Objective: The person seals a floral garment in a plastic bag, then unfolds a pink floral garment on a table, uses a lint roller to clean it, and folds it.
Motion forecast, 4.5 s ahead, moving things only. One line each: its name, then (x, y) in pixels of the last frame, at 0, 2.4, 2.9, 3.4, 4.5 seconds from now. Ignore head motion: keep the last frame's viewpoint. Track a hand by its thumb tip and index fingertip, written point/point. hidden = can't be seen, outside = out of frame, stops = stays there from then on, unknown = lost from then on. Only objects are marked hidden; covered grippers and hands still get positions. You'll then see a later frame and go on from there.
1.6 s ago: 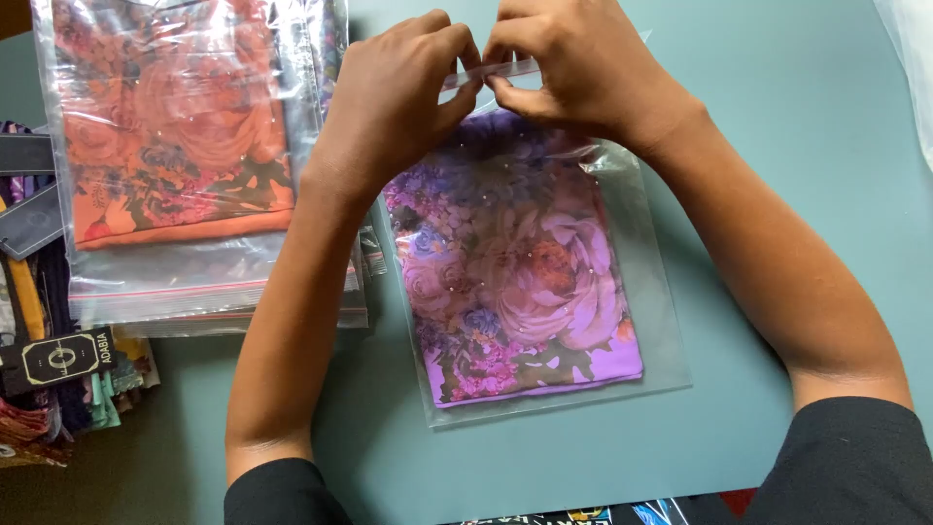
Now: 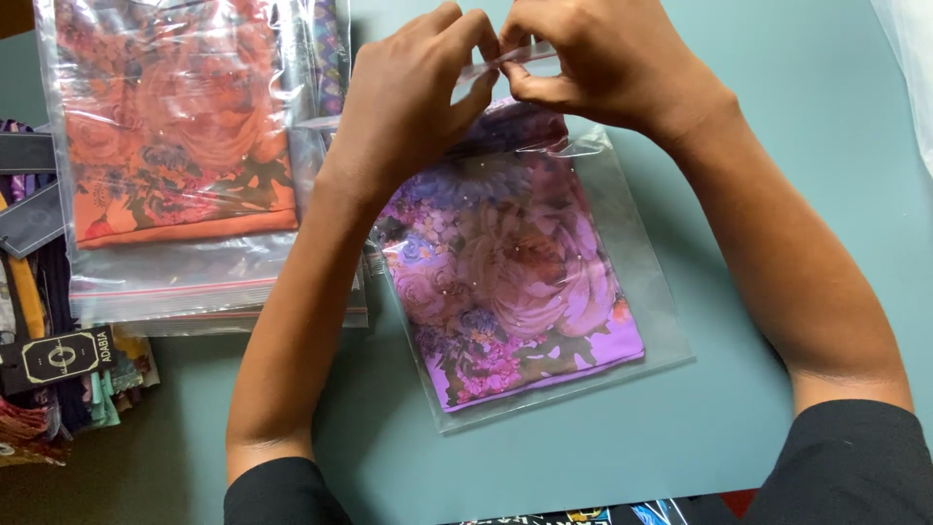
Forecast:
clear zip bag with purple floral garment: (510, 251) (544, 209) (575, 197) (570, 168) (628, 149)
left hand: (491, 77)/(480, 58) (470, 50)/(454, 53) (464, 54)/(422, 68) (415, 29)/(372, 51) (519, 245)/(513, 170)

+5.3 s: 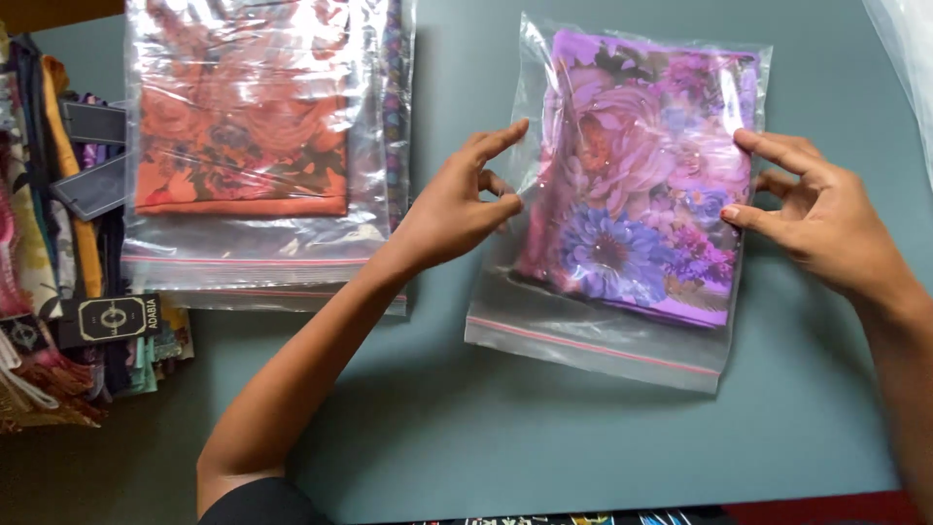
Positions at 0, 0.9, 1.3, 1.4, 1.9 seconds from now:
clear zip bag with purple floral garment: (636, 197) (245, 137) (249, 135) (251, 132) (251, 114)
left hand: (512, 199)/(529, 124) (110, 158)/(111, 97) (119, 139)/(102, 85) (131, 118)/(102, 72) (536, 276)/(541, 207)
right hand: (730, 218)/(736, 137) (340, 114)/(318, 31) (343, 114)/(331, 24) (356, 118)/(344, 28) (588, 278)/(572, 220)

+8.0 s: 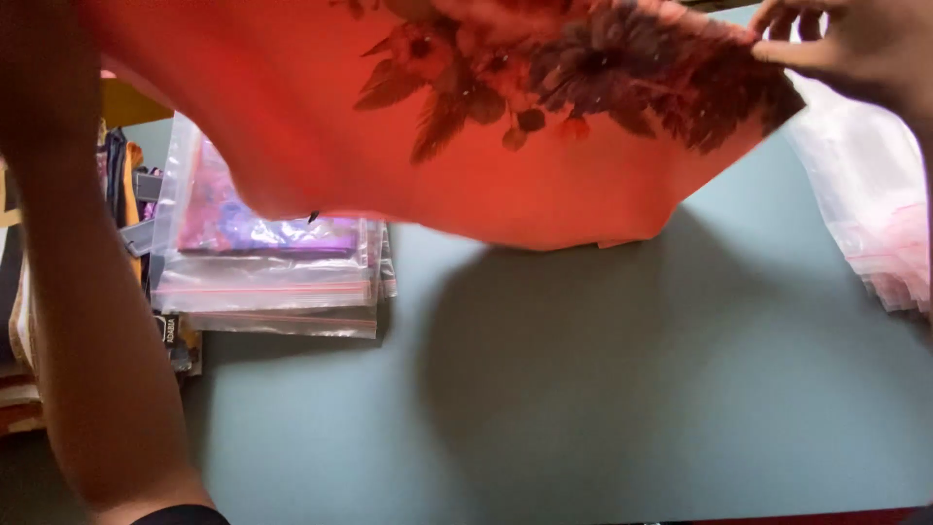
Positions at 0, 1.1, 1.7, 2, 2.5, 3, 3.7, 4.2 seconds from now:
pink floral garment: (488, 109) (588, 270) (566, 278) (547, 267) (532, 242) (516, 203) (514, 179) (482, 151)
right hand: (757, 48)/(752, 44) (728, 46)/(720, 34) (616, 136)/(622, 95) (581, 131)/(585, 78) (568, 136)/(604, 79) (523, 116)/(527, 45) (514, 101)/(525, 50) (537, 295)/(533, 204)

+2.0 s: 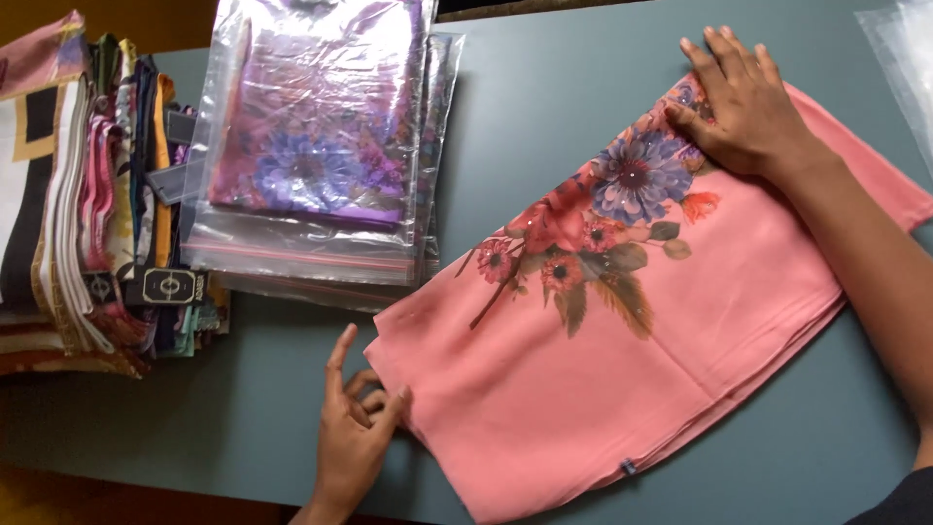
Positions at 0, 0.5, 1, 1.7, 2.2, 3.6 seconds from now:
pink floral garment: (639, 289) (631, 260) (623, 209) (618, 174) (587, 136) (587, 136)
left hand: (404, 390)/(350, 328) (479, 391)/(477, 313) (513, 402)/(510, 333) (559, 371)/(569, 299) (542, 372)/(566, 294) (533, 331)/(546, 269)
right hand: (670, 109)/(685, 43) (656, 114)/(710, 48) (605, 83)/outside (598, 63)/outside (589, 294)/(603, 192) (635, 72)/(665, 2)

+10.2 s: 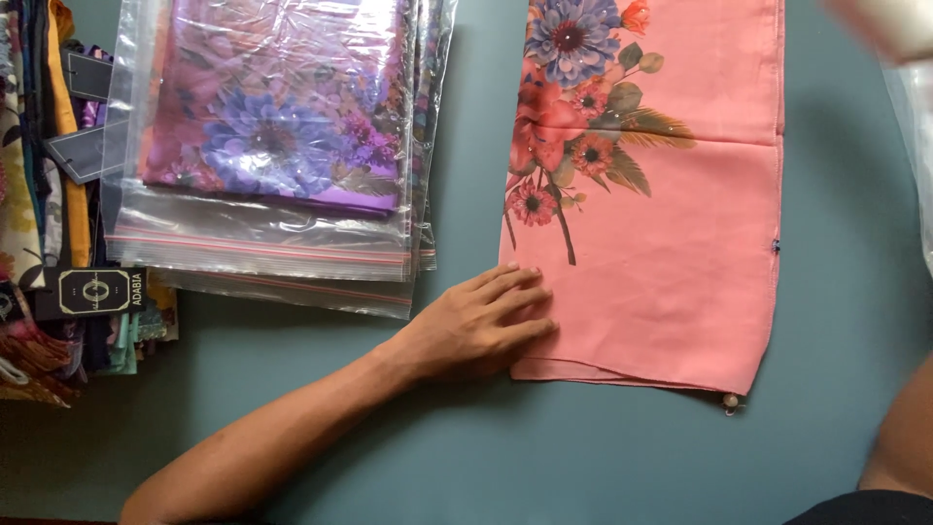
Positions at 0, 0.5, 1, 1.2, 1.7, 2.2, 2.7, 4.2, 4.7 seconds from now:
white lint roller: hidden (583, 180) (599, 379) (641, 166) (613, 340) (709, 334) (746, 341) (662, 301) (677, 265)
left hand: (534, 333)/(555, 323) (545, 356)/(548, 352) (502, 309)/(517, 303) (528, 307)/(541, 296) (515, 300)/(529, 290) (550, 327)/(555, 321) (558, 378)/(562, 322) (514, 356)/(534, 339) (557, 349)/(557, 327)

